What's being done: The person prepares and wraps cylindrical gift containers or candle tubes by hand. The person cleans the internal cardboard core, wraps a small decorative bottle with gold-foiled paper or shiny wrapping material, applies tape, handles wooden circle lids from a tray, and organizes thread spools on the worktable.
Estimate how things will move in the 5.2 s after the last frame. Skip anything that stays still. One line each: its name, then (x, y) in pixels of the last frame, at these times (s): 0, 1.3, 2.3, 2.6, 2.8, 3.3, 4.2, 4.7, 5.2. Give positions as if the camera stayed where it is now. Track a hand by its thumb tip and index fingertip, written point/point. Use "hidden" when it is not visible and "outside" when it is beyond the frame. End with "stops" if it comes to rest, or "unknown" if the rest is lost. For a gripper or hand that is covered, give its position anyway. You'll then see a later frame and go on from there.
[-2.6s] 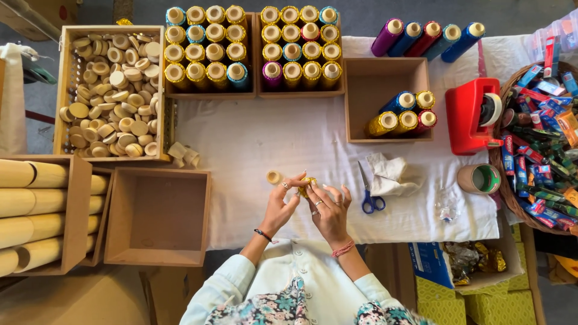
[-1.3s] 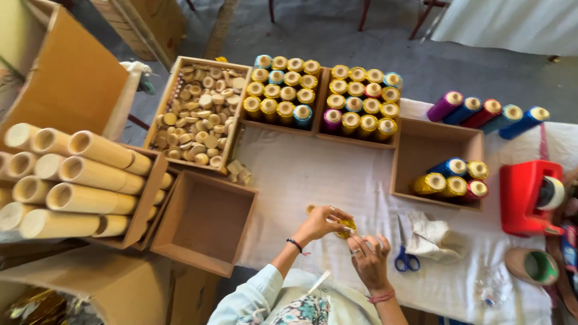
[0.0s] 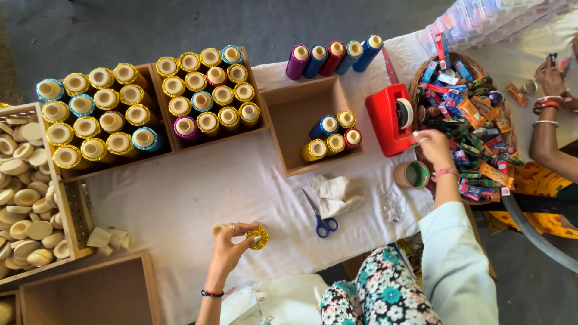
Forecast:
gold foil-wrapped tube: (256, 237) (258, 242) (259, 246) (260, 247) (260, 246) (258, 243) (265, 234) (263, 243) (267, 241)
piece of clear tape: (414, 141) (405, 166) (266, 247) (265, 247) (264, 247) hidden hidden hidden hidden
left hand: (256, 239)/(257, 226) (255, 242)/(255, 228) (256, 249)/(257, 236) (257, 248)/(258, 236) (258, 249)/(259, 236) (255, 243)/(257, 234) (260, 250)/(243, 224) (264, 259)/(258, 234) (262, 259)/(257, 235)
right hand: (419, 133)/(420, 134) (403, 164)/(415, 163) (265, 248)/(274, 240) (266, 249)/(274, 242) (263, 251)/(272, 243) (264, 249)/(274, 244) (270, 252)/(275, 231) (265, 258)/(267, 233) (271, 248)/(272, 230)

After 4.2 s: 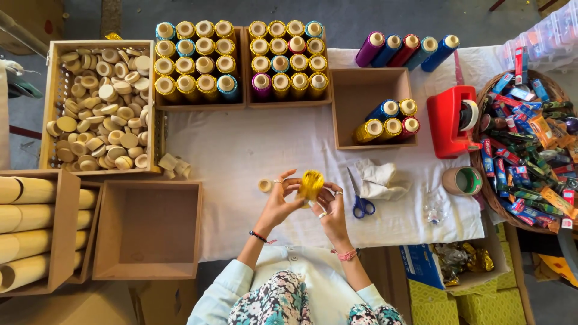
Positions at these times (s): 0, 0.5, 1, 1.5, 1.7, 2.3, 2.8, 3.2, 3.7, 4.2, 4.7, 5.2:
gold foil-wrapped tube: (311, 186) (308, 193) (312, 191) (314, 196) (313, 196) (308, 195) (313, 195) (311, 198) (305, 197) stops
small wooden cap: (266, 185) (266, 185) (266, 185) (266, 185) (266, 185) (273, 189) (293, 194) (310, 198) (304, 198) stops
left hand: (304, 198)/(293, 172) (305, 207)/(306, 181) (305, 204)/(307, 181) (307, 193)/(304, 193) (306, 195)/(303, 194) (281, 188)/(276, 175) (307, 200)/(310, 186) (311, 207)/(312, 185) (308, 205)/(295, 173) (304, 204)/(292, 172) (301, 196)/(303, 182) (302, 195)/(303, 181)
right hand: (313, 202)/(320, 185) (307, 205)/(314, 183) (314, 198)/(319, 183) (316, 198)/(317, 187) (314, 198)/(318, 192) (320, 199)/(323, 191) (327, 202)/(328, 195) (317, 201)/(318, 191) (311, 195)/(314, 193) stops

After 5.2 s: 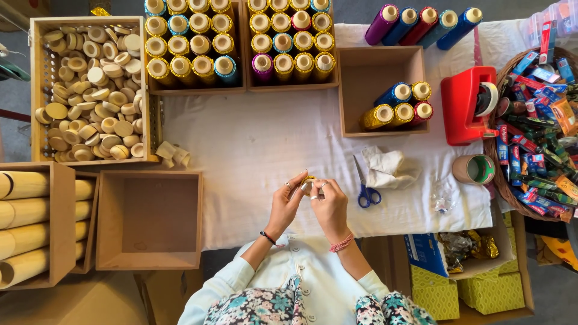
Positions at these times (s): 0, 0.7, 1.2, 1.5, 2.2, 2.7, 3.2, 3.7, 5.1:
gold foil-wrapped tube: (308, 185) (308, 187) (310, 179) (358, 89) (360, 8) (348, 9) (341, 10) stops
small wooden cap: (308, 188) (308, 188) (310, 177) (376, 86) outside outside (345, 3) stops
left hand: (305, 187)/(306, 172) (301, 187)/(304, 173) (275, 176)/(274, 162) (279, 179)/(269, 159) (282, 179)/(270, 159) (281, 176)/(270, 156) (281, 178)/(270, 157) (279, 177)/(268, 157) (208, 251)/(197, 243)
right hand: (314, 186)/(316, 184) (316, 189)/(320, 178) (308, 189)/(313, 165) (355, 95)/(366, 73) (362, 12)/outside (351, 16)/outside (340, 19)/outside (338, 17)/outside (337, 193)/(332, 190)

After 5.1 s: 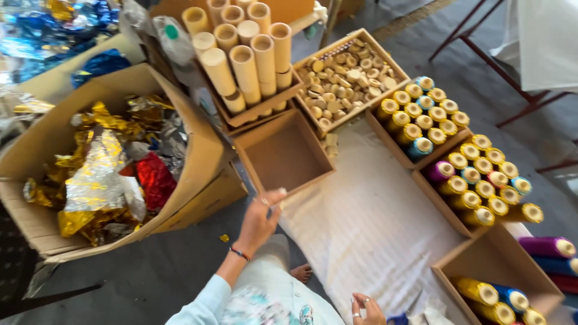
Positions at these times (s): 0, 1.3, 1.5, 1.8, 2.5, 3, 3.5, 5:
plain wooden tube: (219, 72) (208, 64) (203, 69) (259, 126) (283, 140) (292, 128) stops
plain wooden tube: (206, 47) (206, 47) (206, 47) (206, 47) (206, 47) (206, 47) (206, 54) (275, 127)
left hand: (280, 207)/(284, 195) (220, 72)/(174, 34) (215, 78)/(171, 41) (257, 130)/(247, 109) (295, 153)/(289, 139) (285, 159)/(279, 137) (219, 61)/(188, 26) (233, 56)/(215, 38)
right hand: (355, 300)/(356, 293) (312, 244)/(316, 238) (309, 246)/(313, 240) (315, 253)/(320, 247) (325, 268)/(330, 262) (325, 259)/(328, 253) (306, 230)/(309, 223) (313, 237)/(317, 230)

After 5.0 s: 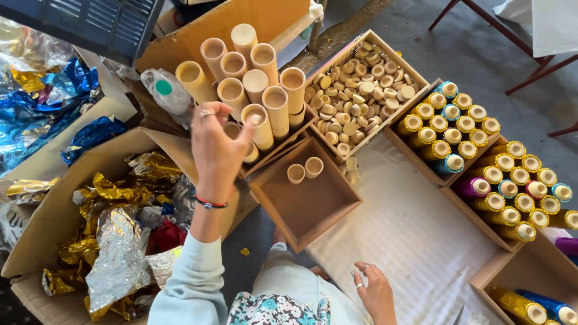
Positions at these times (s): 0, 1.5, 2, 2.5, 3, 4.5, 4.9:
plain wooden tube: (258, 126) (280, 180) (285, 178) stops
plain wooden tube: (277, 110) (277, 110) (278, 107) (279, 115) (303, 213) (279, 193) (279, 193)
plain wooden tube: (234, 97) (234, 97) (234, 97) (234, 97) (234, 97) (234, 97) (246, 102)
left hand: (249, 120)/(227, 107) (292, 187)/(272, 171) (294, 108)/(256, 91) (278, 151)/(223, 119) (313, 218)/(305, 204) (268, 140)/(231, 127) (255, 105)/(217, 79)

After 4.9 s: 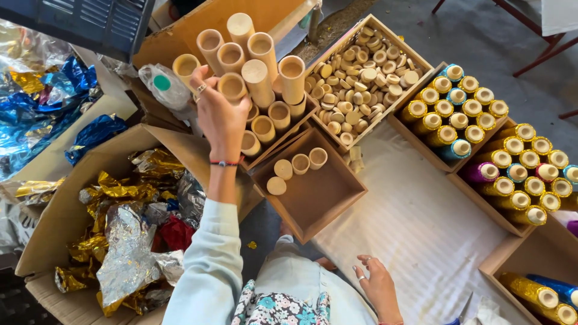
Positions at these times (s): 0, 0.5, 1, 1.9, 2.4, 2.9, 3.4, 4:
plain wooden tube: (234, 91) (287, 193) (313, 181) (324, 167) stops
plain wooden tube: (258, 83) (258, 83) (258, 83) (245, 63) (245, 92) (288, 190) (286, 174) (286, 174)
plain wooden tube: (292, 79) (292, 79) (292, 79) (292, 79) (310, 97) (308, 186) (305, 168) (305, 168)
plain wooden tube: (263, 52) (263, 52) (263, 52) (263, 52) (263, 52) (263, 52) (263, 52) (280, 60)
plain wooden tube: (231, 58) (231, 58) (231, 58) (231, 58) (231, 58) (231, 58) (231, 58) (222, 48)
left hand: (246, 95)/(205, 68) (300, 207)/(288, 190) (306, 206)/(302, 187) (265, 84)/(246, 58) (269, 109)/(240, 82) (295, 206)/(291, 182) (258, 107)/(225, 79) (237, 73)/(215, 13)
right hand: (355, 269)/(360, 259) (355, 265)/(359, 256) (320, 200)/(331, 181) (314, 157)/(335, 134) (299, 113)/(319, 83) (309, 200)/(312, 177) (286, 118)/(298, 90) (278, 76)/(294, 35)

